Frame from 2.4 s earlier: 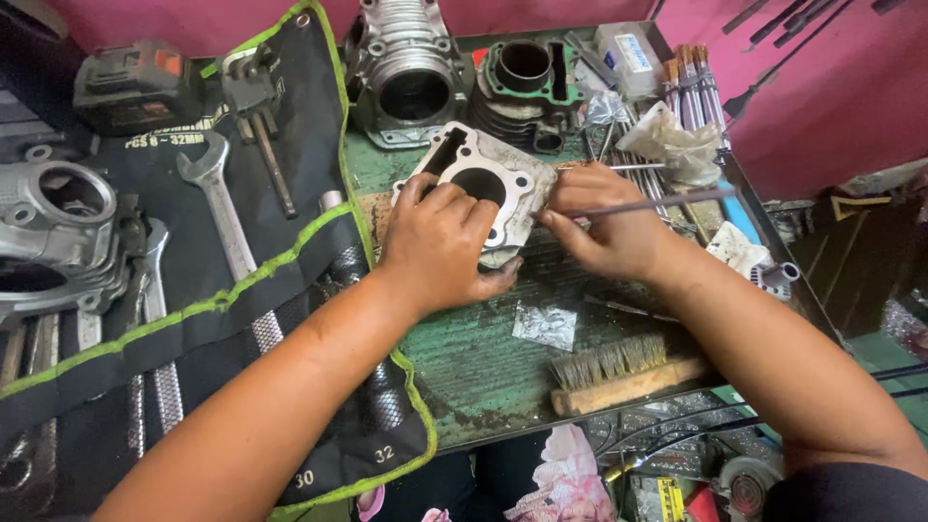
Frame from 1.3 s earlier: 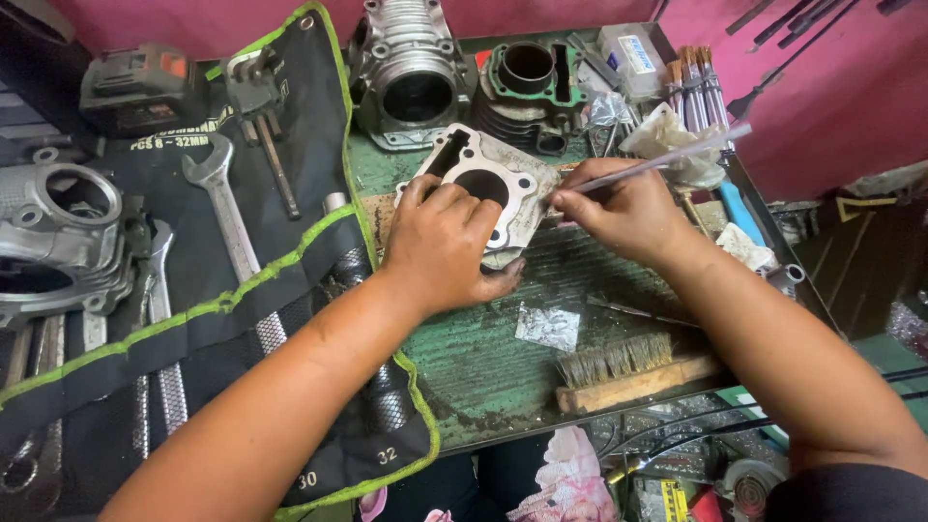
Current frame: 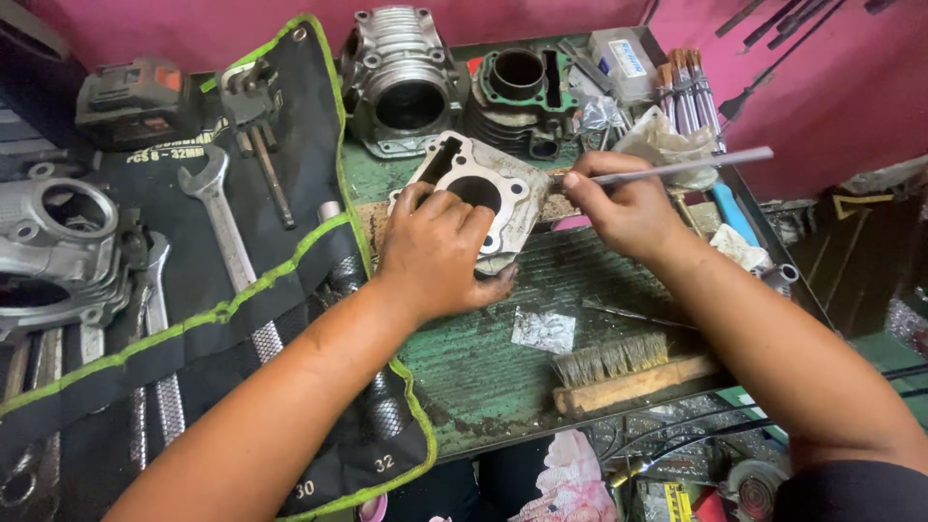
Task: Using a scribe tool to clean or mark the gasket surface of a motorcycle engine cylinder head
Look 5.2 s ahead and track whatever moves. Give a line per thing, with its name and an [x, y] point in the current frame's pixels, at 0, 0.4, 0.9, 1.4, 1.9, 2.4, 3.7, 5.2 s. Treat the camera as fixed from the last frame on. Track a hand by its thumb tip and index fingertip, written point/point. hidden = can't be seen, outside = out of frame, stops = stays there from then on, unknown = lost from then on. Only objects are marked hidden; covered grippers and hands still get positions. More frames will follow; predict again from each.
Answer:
long thin silver scribe tool: [661, 170] [663, 224] [698, 208] [656, 193] [634, 167] [637, 169] [640, 196] [645, 220]
left hand: [516, 265]/[478, 228] [516, 265]/[478, 229] [512, 266]/[479, 227] [513, 264]/[480, 227] [515, 265]/[479, 229] [516, 264]/[480, 230] [518, 263]/[477, 232] [523, 269]/[491, 204]
right hand: [564, 177]/[572, 201] [570, 197]/[570, 203] [583, 201]/[600, 214] [557, 214]/[563, 203] [544, 196]/[561, 210] [547, 192]/[561, 212] [546, 198]/[558, 216] [567, 187]/[557, 185]

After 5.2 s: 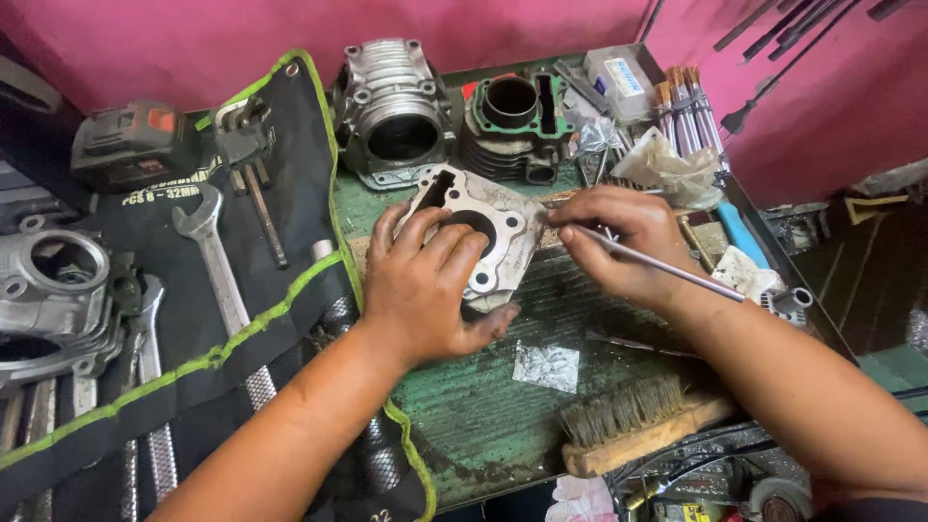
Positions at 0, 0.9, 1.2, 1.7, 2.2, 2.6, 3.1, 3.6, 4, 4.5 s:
long thin silver scribe tool: [642, 258] [636, 235] [622, 239] [635, 232] [614, 265] [592, 285] [642, 235] [623, 243] [605, 274] [602, 283]
left hand: [517, 311]/[482, 243] [514, 304]/[471, 260] [514, 303]/[473, 261] [512, 301]/[472, 259] [511, 305]/[472, 256] [513, 309]/[475, 243] [517, 311]/[474, 256] [519, 305]/[473, 259] stops
right hand: [560, 225]/[550, 223] [554, 215]/[563, 216] [540, 235]/[551, 235] [551, 220]/[562, 224] [512, 270]/[521, 270] [497, 287]/[502, 285] [542, 242]/[551, 250] [532, 229]/[542, 245] [524, 267]/[532, 272] [518, 282]/[525, 286]

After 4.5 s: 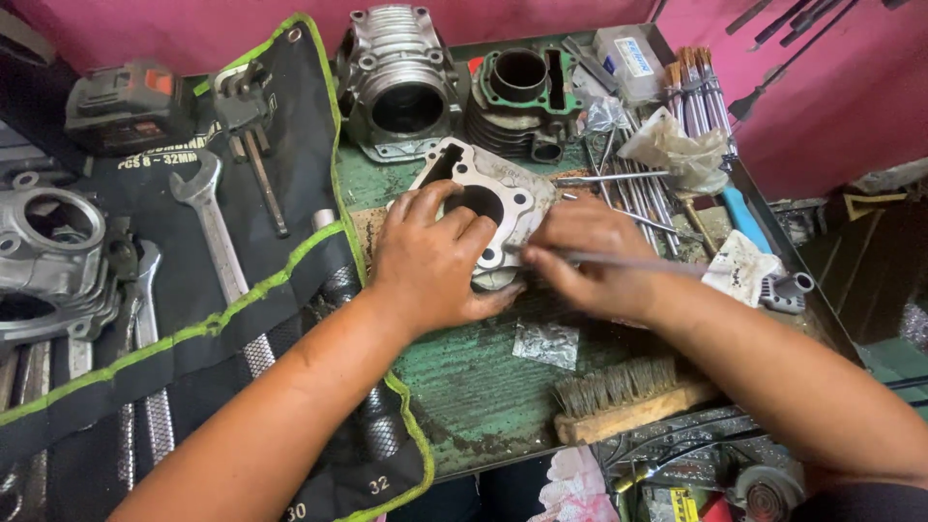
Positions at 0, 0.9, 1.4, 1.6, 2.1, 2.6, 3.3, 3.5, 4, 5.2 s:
silver cylinder block with flat gasket face: [477, 209] [477, 208] [478, 208] [477, 210] [475, 210] [476, 211] [464, 193] [463, 191] stops
long thin silver scribe tool: [609, 260] [606, 268] [623, 246] [614, 283] [626, 224] [654, 204] [648, 227] [639, 242] [619, 273] [590, 260]
left hand: [519, 284]/[477, 239] [523, 284]/[478, 237] [524, 282]/[478, 236] [523, 284]/[478, 240] [522, 282]/[478, 240] [514, 283]/[481, 241] [466, 278]/[479, 218] [512, 286]/[479, 197] [503, 277]/[477, 205] [487, 276]/[473, 202]
right hand: [524, 257]/[531, 262] [518, 259]/[526, 265] [536, 221]/[546, 230] [513, 263]/[523, 268] [545, 210]/[554, 221] [574, 179]/[580, 195] [578, 214]/[566, 215] [562, 236]/[561, 238] [532, 270]/[533, 256] [532, 229]/[525, 240]

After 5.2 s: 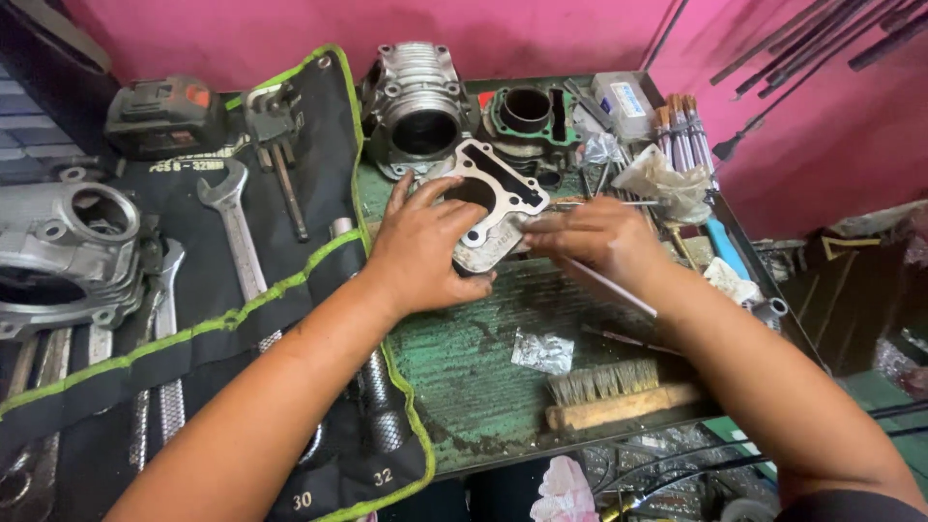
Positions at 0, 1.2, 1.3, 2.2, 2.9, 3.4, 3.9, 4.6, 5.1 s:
long thin silver scribe tool: [587, 271] [585, 272] [577, 282] [578, 306] [588, 310] [595, 298] [607, 292] [606, 276] [601, 287]
left hand: [491, 285]/[482, 218] [499, 284]/[484, 218] [501, 284]/[484, 219] [491, 282]/[485, 217] [496, 279]/[494, 207] [507, 276]/[491, 211] [497, 277]/[490, 228] [501, 267]/[488, 209] [502, 266]/[487, 210]
right hand: [536, 242]/[530, 251] [541, 236]/[525, 237] [536, 245]/[513, 247] [528, 268]/[528, 286] [530, 275]/[518, 282] [544, 268]/[531, 274] [544, 268]/[532, 273] [557, 244]/[542, 252] [541, 260]/[537, 268]

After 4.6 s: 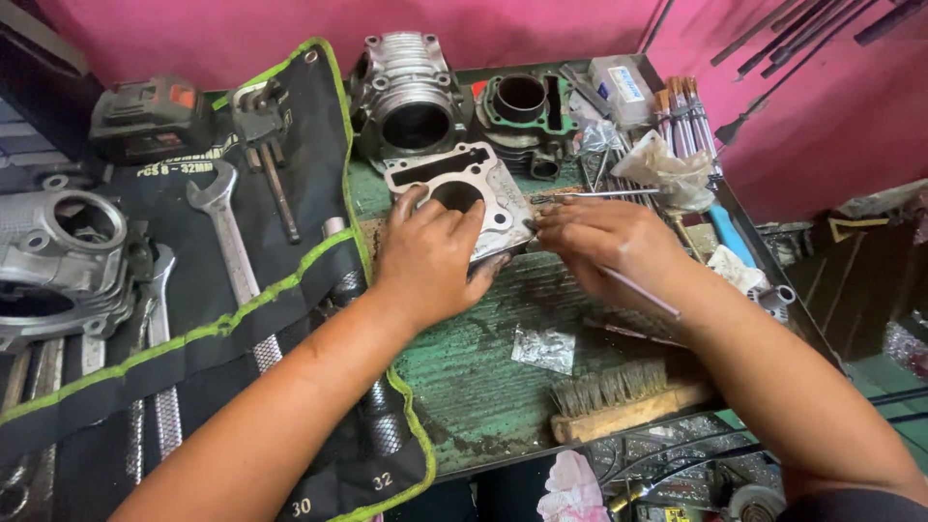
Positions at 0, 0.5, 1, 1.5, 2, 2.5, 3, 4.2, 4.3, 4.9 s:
long thin silver scribe tool: [605, 271] [600, 283] [587, 268] [639, 189] [624, 180] [612, 177] [611, 176] [616, 180] [616, 183] [622, 192]
left hand: [497, 264]/[482, 204] [498, 262]/[481, 205] [498, 261]/[481, 203] [498, 262]/[478, 203] [477, 261]/[480, 204] [479, 262]/[480, 205] [478, 261]/[480, 203] [481, 263]/[480, 206] [481, 261]/[479, 206] [493, 263]/[482, 204]
right hand: [553, 239]/[538, 248] [537, 256]/[534, 265] [545, 256]/[536, 261] [564, 207]/[561, 209] [557, 198]/[560, 210] [552, 196]/[556, 211] [551, 203]/[555, 214] [549, 205]/[553, 213] [546, 211]/[551, 218] [549, 217]/[553, 226]

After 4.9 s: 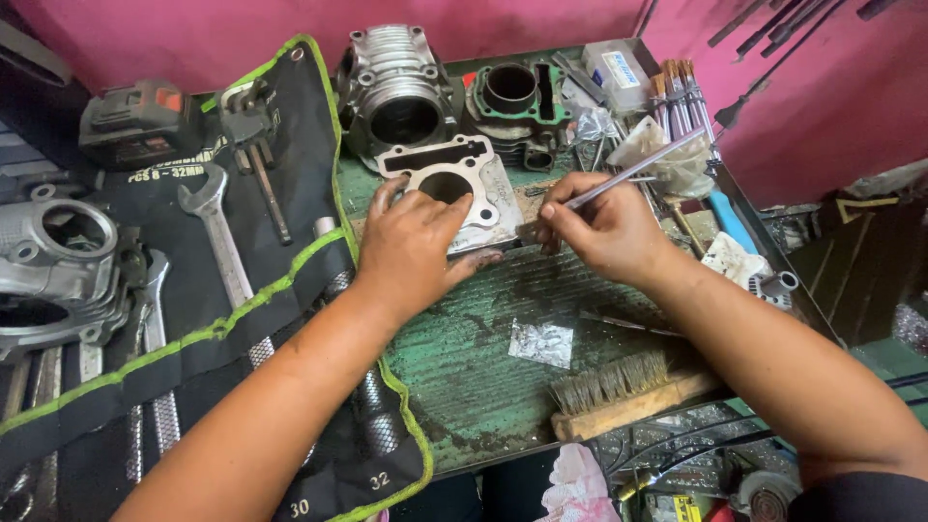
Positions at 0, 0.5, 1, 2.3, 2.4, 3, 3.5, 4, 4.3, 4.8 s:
long thin silver scribe tool: [612, 181] [620, 180] [595, 261] [584, 289] [583, 303] [584, 291] [587, 266] [561, 251] [570, 272] [569, 283]
left hand: [484, 258]/[471, 199] [483, 258]/[469, 200] [483, 262]/[471, 186] [489, 265]/[480, 195] [489, 263]/[480, 194] [493, 259]/[479, 194] [492, 261]/[479, 193] [493, 266]/[477, 196] [494, 258]/[471, 189] [481, 278]/[468, 187]
right hand: [539, 210]/[543, 219] [550, 200]/[551, 206] [530, 246]/[524, 243] [537, 255]/[529, 250] [530, 267]/[520, 262] [529, 253]/[527, 251] [517, 235]/[516, 228] [502, 221]/[494, 214] [510, 243]/[506, 234] [509, 261]/[497, 255]

